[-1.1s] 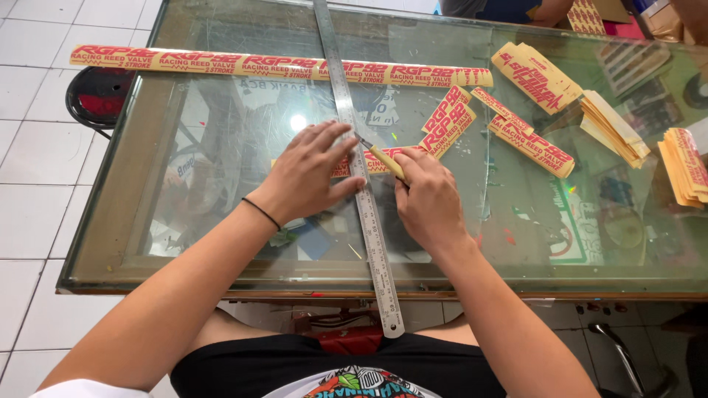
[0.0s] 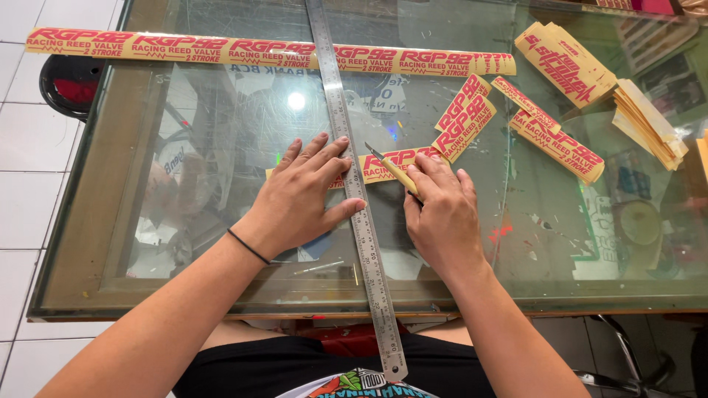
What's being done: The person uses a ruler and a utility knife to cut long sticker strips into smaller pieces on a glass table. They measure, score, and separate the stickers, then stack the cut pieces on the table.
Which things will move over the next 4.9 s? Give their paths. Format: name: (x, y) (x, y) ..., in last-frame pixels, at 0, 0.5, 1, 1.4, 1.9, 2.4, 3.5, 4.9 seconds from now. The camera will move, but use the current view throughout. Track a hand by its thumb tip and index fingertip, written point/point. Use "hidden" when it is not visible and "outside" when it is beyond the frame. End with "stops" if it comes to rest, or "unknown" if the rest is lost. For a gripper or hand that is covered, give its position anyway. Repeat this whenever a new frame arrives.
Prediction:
yellow utility knife: (398, 174) (400, 173) (400, 172) (400, 172) (407, 166) (389, 171) (381, 217) (434, 172)
yellow and red RGP sticker piece: (396, 165) (396, 165) (396, 165) (396, 165) (396, 165) (396, 165) (396, 165) (423, 186)
left hand: (360, 204)/(348, 164) (359, 204)/(353, 162) (359, 204)/(354, 163) (360, 204)/(355, 162) (358, 204)/(354, 163) (362, 210)/(353, 163) (363, 210)/(355, 161) (289, 213)/(296, 161)
right hand: (407, 192)/(408, 169) (408, 191)/(410, 169) (408, 190)/(409, 170) (408, 190)/(409, 170) (409, 184)/(411, 165) (392, 197)/(389, 170) (385, 262)/(385, 214) (434, 201)/(434, 178)

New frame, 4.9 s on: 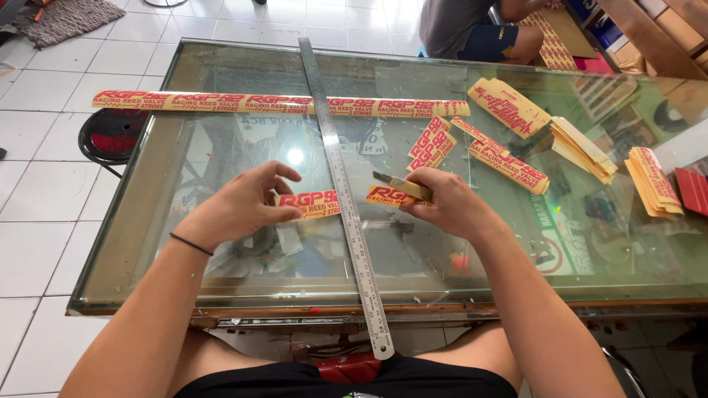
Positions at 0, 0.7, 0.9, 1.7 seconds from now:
yellow utility knife: (407, 187) (385, 167) (387, 167) (422, 152)
yellow and red RGP sticker piece: (398, 197) (369, 175) (369, 173) (372, 139)
yellow and red RGP sticker piece: (309, 205) (360, 170) (362, 167) (372, 136)
left hand: (291, 218)/(297, 180) (354, 177)/(352, 147) (354, 161)/(352, 147) (353, 144)/(346, 119)
right hand: (408, 210)/(408, 192) (378, 193)/(384, 168) (373, 187)/(385, 153) (420, 162)/(422, 166)

